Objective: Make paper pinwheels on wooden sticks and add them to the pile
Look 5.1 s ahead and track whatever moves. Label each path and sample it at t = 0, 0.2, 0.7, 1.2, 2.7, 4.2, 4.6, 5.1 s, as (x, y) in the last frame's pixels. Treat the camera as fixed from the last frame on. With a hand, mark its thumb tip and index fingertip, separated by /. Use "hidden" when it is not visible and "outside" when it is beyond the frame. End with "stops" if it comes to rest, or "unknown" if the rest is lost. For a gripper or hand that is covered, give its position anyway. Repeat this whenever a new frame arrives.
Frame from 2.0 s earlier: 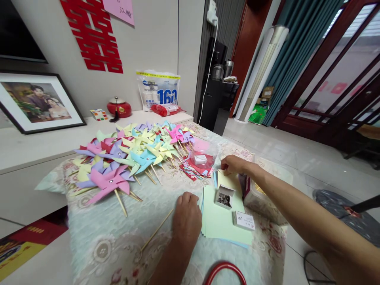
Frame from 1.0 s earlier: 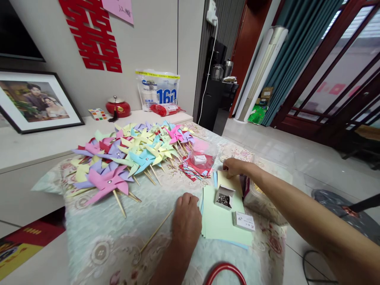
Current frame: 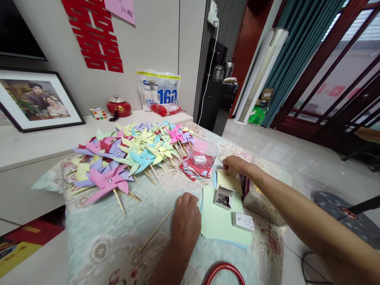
pale yellow pinwheel paper: (229, 180) (229, 180) (229, 179) (228, 177) (185, 190) (195, 175) (177, 190) (171, 189)
left hand: (192, 208)/(199, 203) (192, 207)/(199, 203) (193, 208)/(198, 203) (192, 207)/(198, 203) (181, 188)/(181, 184) (183, 189)/(189, 186) (177, 187)/(179, 178) (176, 188)/(171, 180)
right hand: (229, 175)/(225, 171) (229, 173)/(226, 170) (229, 174)/(227, 171) (231, 170)/(229, 167) (194, 182)/(189, 177) (201, 179)/(200, 183) (195, 192)/(183, 192) (193, 191)/(181, 194)

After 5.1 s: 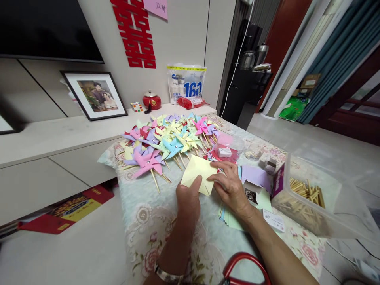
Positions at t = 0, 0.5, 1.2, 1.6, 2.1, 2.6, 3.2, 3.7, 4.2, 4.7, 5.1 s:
pale yellow pinwheel paper: (199, 175) (198, 175) (202, 173) (217, 167) (206, 170) (200, 172) (203, 176) (200, 175) (201, 174) (204, 174) (205, 175)
left hand: (204, 174)/(199, 168) (203, 174)/(198, 168) (205, 176)/(200, 168) (208, 177)/(204, 174) (207, 173)/(204, 168) (198, 174)/(197, 172) (204, 175)/(198, 171) (201, 175)/(194, 173) (205, 176)/(200, 170) (207, 177)/(202, 172) (209, 178)/(205, 175)
right hand: (219, 180)/(209, 181) (218, 180)/(210, 182) (211, 180)/(214, 180) (225, 172)/(226, 175) (211, 184)/(204, 180) (211, 186)/(205, 185) (212, 181)/(208, 177) (210, 186)/(204, 186) (208, 186)/(207, 190) (210, 184)/(214, 189) (211, 184)/(214, 189)

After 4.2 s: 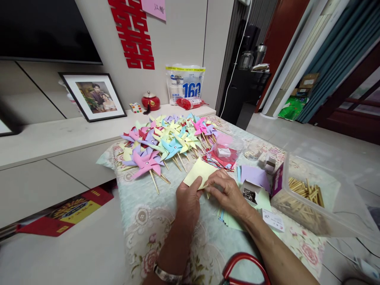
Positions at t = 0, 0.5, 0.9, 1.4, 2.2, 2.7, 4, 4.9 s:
pale yellow pinwheel paper: (200, 174) (202, 174) (204, 175) (205, 176) (210, 186) (212, 189) (204, 180) (201, 179)
left hand: (204, 176)/(199, 170) (206, 177)/(201, 172) (207, 178)/(204, 175) (208, 179)/(205, 176) (211, 184)/(205, 179) (213, 189)/(207, 180) (205, 178)/(204, 175) (207, 180)/(204, 175)
right hand: (207, 186)/(206, 190) (209, 184)/(213, 189) (210, 185)/(213, 189) (211, 184)/(213, 189) (217, 176)/(215, 163) (214, 190)/(212, 166) (214, 179)/(215, 160) (210, 187)/(210, 189)

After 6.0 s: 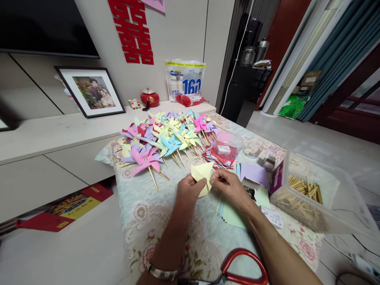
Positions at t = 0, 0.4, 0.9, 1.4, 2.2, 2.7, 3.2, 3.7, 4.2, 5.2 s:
pale yellow pinwheel paper: (202, 177) (203, 177) (204, 178) (213, 192) (214, 191) (213, 177) (209, 178) (203, 177) (200, 176) (202, 179)
left hand: (210, 179)/(207, 175) (209, 180)/(207, 175) (210, 181)/(208, 176) (216, 195)/(218, 190) (216, 194)/(216, 188) (213, 177)/(213, 173) (212, 178)/(209, 173) (204, 176)/(205, 171) (202, 176)/(201, 171) (206, 180)/(204, 175)
right hand: (213, 182)/(213, 184) (213, 182)/(213, 185) (213, 180)/(215, 182) (216, 186)/(209, 166) (218, 194)/(207, 168) (214, 178)/(216, 157) (212, 177)/(211, 162) (215, 178)/(216, 157) (213, 182)/(209, 181) (211, 185)/(212, 189)

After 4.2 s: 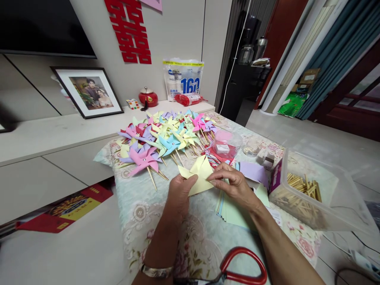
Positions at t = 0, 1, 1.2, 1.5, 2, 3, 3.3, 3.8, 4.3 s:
pale yellow pinwheel paper: (198, 176) (200, 179) (202, 179) (204, 180) (205, 181) (209, 191) (210, 193) (211, 191) (209, 177)
left hand: (200, 175)/(199, 170) (204, 179)/(203, 174) (206, 181)/(205, 176) (208, 184)/(207, 179) (208, 186)/(207, 182) unknown
right hand: (212, 181)/(207, 180) (210, 184)/(211, 188) (210, 184)/(212, 189) (212, 185)/(214, 189) (214, 185)/(214, 190) (212, 187)/(208, 163) (214, 192)/(205, 168) (216, 192)/(206, 167) (212, 176)/(216, 154)

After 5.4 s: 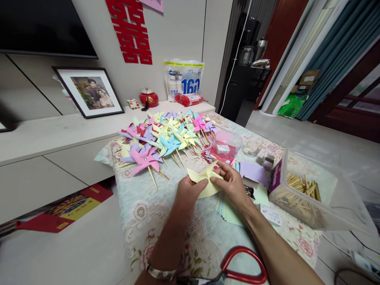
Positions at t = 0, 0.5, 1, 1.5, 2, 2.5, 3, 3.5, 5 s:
pale yellow pinwheel paper: (207, 179) (200, 178) (198, 178) (200, 180) (202, 183) (203, 183) (202, 183) (203, 183) (202, 180)
left hand: (212, 180)/(209, 175) (204, 176)/(205, 170) (202, 176)/(203, 170) (205, 180)/(205, 174) (207, 183)/(206, 178) (208, 184)/(206, 181) (208, 183)/(206, 179) (208, 185)/(207, 181) (206, 180)/(204, 175)
right hand: (210, 177)/(212, 160) (212, 176)/(210, 164) (212, 187)/(207, 182) (209, 185)/(209, 187) (211, 185)/(211, 188) (211, 185)/(211, 189) (211, 185)/(211, 189) (211, 186)/(211, 189) (257, 175)/(254, 177)

